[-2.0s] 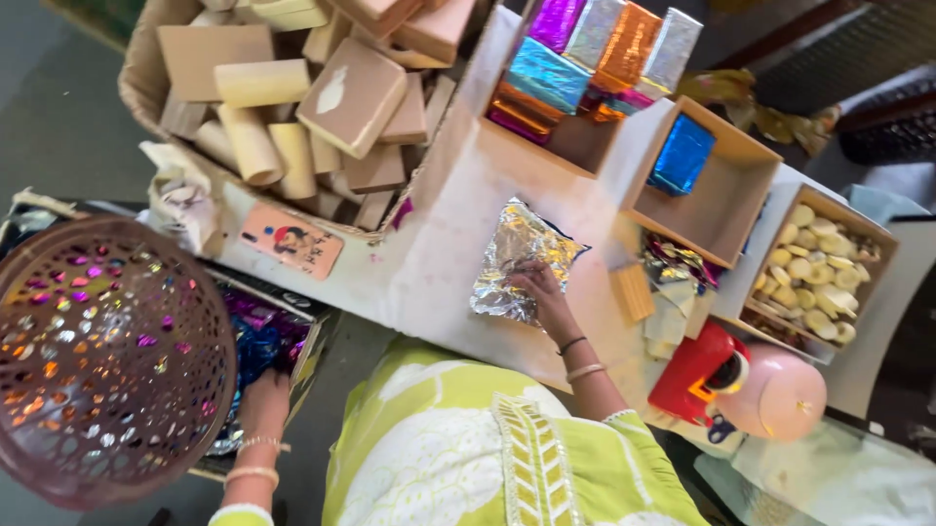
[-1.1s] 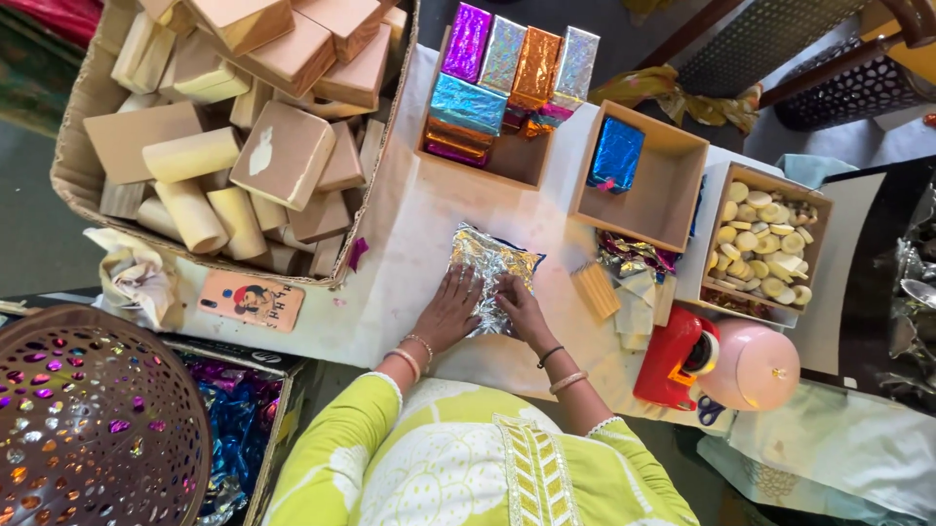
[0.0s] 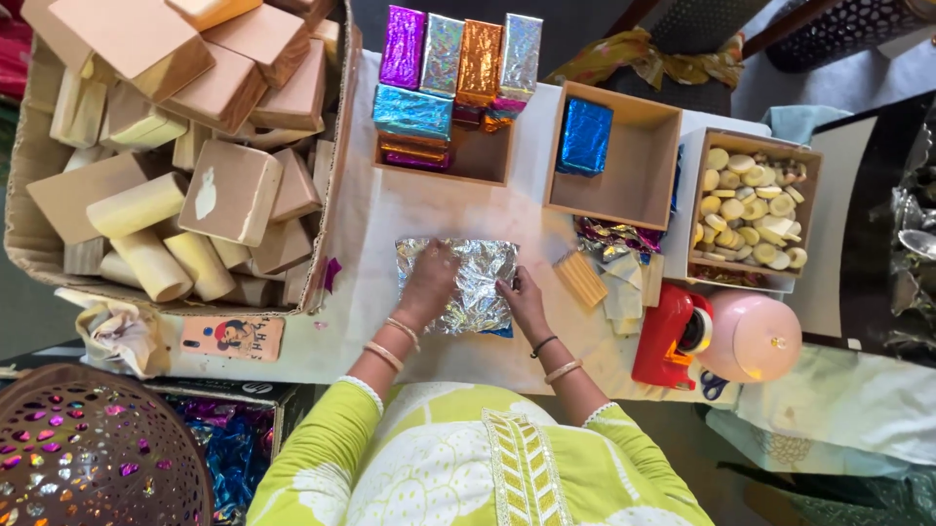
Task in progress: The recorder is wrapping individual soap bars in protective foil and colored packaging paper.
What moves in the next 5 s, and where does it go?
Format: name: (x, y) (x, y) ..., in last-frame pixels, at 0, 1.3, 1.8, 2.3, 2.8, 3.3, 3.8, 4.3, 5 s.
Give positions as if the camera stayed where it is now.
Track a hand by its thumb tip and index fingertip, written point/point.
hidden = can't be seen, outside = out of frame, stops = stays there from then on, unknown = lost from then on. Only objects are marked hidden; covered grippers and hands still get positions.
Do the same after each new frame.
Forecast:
left hand: (453, 286)/(456, 261) (479, 315)/(485, 275) (478, 314)/(484, 275) (478, 315)/(484, 276) (481, 316)/(486, 275) (481, 315)/(486, 274) (479, 313)/(487, 274) (473, 308)/(486, 272) (482, 313)/(487, 274)
right hand: (497, 280)/(504, 276) (518, 253)/(513, 245) (522, 262)/(518, 264) (508, 308)/(505, 295) (502, 285)/(505, 286) (509, 289)/(510, 284) (494, 299)/(504, 276) (491, 300)/(503, 282) (501, 301)/(507, 285)

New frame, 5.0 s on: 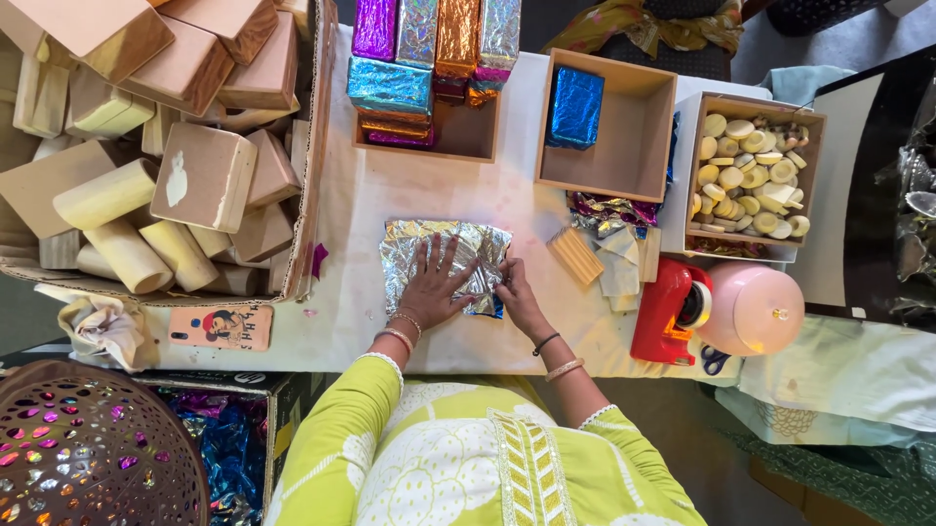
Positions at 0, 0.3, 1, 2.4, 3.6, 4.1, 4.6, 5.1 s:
silver foil sheet with blue backing: (445, 267) (446, 266) (449, 270) (445, 268) (447, 263) (449, 261) (450, 258) (452, 250)
left hand: (475, 297)/(479, 257) (474, 298)/(479, 257) (449, 295)/(447, 254) (429, 313)/(430, 300) (450, 311)/(458, 288) (441, 306)/(454, 292) (412, 293)/(417, 286) (402, 275)/(406, 272)
right hand: (495, 285)/(501, 268) (510, 281)/(508, 270) (494, 286)/(495, 280) (492, 279)/(496, 261) (513, 260)/(489, 269) (517, 263)/(489, 276) (487, 299)/(482, 294) (489, 293)/(485, 290)

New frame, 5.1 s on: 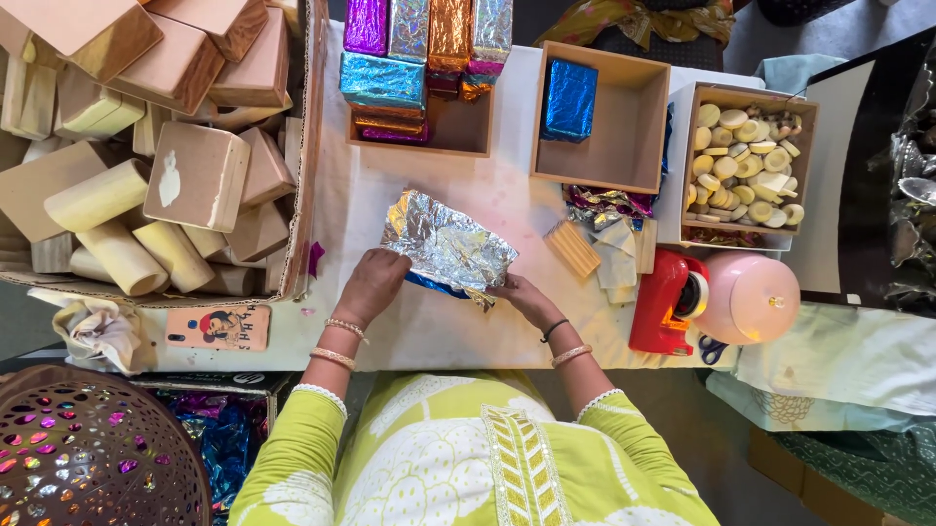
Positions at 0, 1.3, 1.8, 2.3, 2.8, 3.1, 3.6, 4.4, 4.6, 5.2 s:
left hand: (399, 272)/(404, 270) (459, 288)/(440, 249) (464, 289)/(444, 251) (468, 287)/(443, 249) (467, 289)/(441, 252) (467, 291)/(440, 252) (472, 288)/(447, 239) (466, 294)/(446, 237) (465, 290)/(447, 240) (427, 219)/(429, 202)
right hand: (487, 290)/(483, 287) (484, 288)/(486, 292) (485, 313)/(486, 303) (497, 315)/(497, 301) (512, 275)/(524, 261) (510, 238)/(509, 229) (525, 229)/(520, 222) (497, 254)/(498, 241) (456, 255)/(453, 242) (458, 260)/(461, 243)

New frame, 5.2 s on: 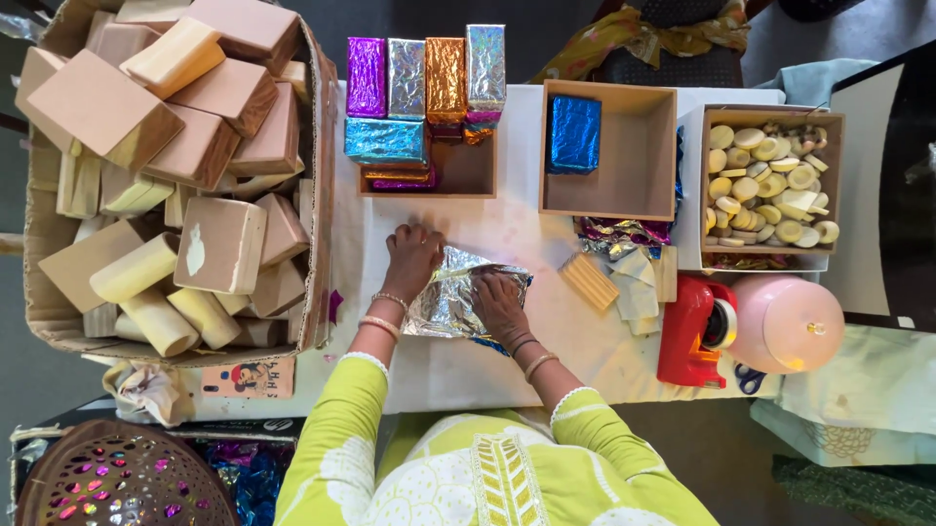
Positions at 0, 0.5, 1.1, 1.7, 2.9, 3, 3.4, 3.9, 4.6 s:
left hand: (440, 257)/(441, 241) (426, 250)/(426, 232) (460, 291)/(457, 253) (461, 295)/(455, 253) (471, 299)/(466, 246) (471, 299)/(471, 250) stops
right hand: (473, 296)/(474, 279) (471, 297)/(473, 282) (493, 317)/(495, 309) (522, 276)/(525, 268) (527, 294)/(537, 280) (526, 296)/(534, 285) (530, 296)/(536, 290) (524, 298)/(530, 297) (518, 304)/(531, 303)

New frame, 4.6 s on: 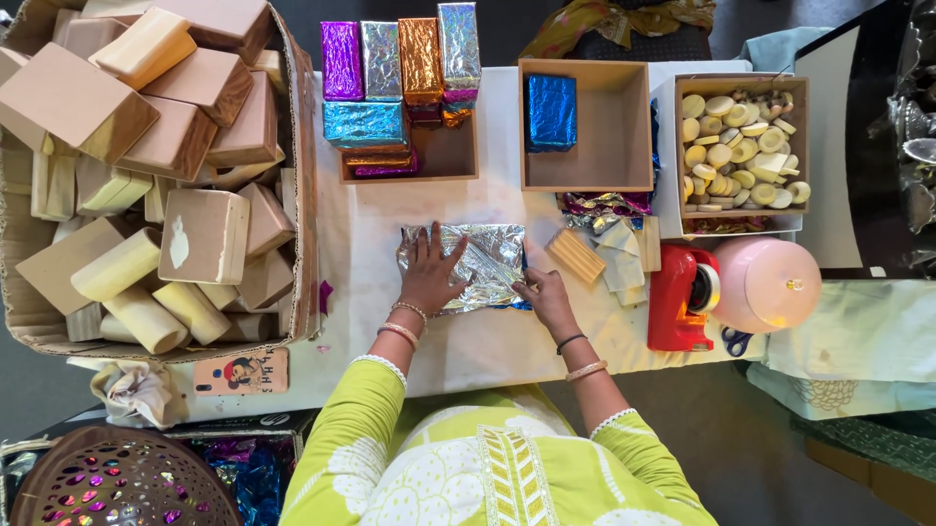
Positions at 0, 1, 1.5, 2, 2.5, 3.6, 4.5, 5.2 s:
left hand: (466, 285)/(467, 237) (463, 284)/(466, 236) (465, 284)/(467, 236) (461, 287)/(465, 235) (460, 288)/(466, 237) (487, 291)/(470, 235) (486, 292)/(468, 236) (466, 286)/(453, 239)
right hand: (512, 285)/(524, 284) (513, 287)/(523, 285) (534, 295)/(530, 296) (522, 289)/(526, 296) (516, 289)/(526, 291) (520, 270)/(529, 262) (493, 262)/(506, 227) (472, 272)/(470, 237)

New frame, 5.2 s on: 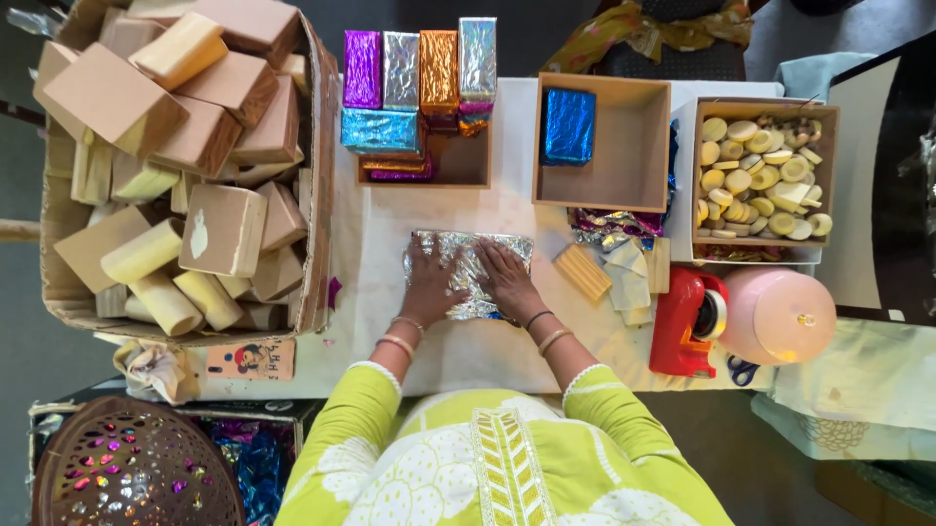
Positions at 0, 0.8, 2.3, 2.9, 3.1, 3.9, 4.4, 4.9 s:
silver foil sheet with blue backing: (468, 275) (462, 277) (476, 273) (501, 299) (515, 299) stops
thin silvery strip: hidden hidden (476, 234) (529, 253) (546, 266) hidden hidden hidden
left hand: (469, 295)/(460, 247) (405, 310)/(395, 304) (430, 236)/(428, 222) (501, 256)/(496, 236) (538, 276)/(532, 263) (522, 226)/(518, 217) (542, 238)/(541, 233) (535, 247)/(530, 244)
right hand: (476, 281)/(477, 247) (470, 288)/(473, 249) (510, 246)/(513, 227) (535, 261)/(540, 259) (540, 270)/(543, 269) (687, 209)/(678, 207) (725, 301)/(734, 312) (700, 338)/(711, 331)

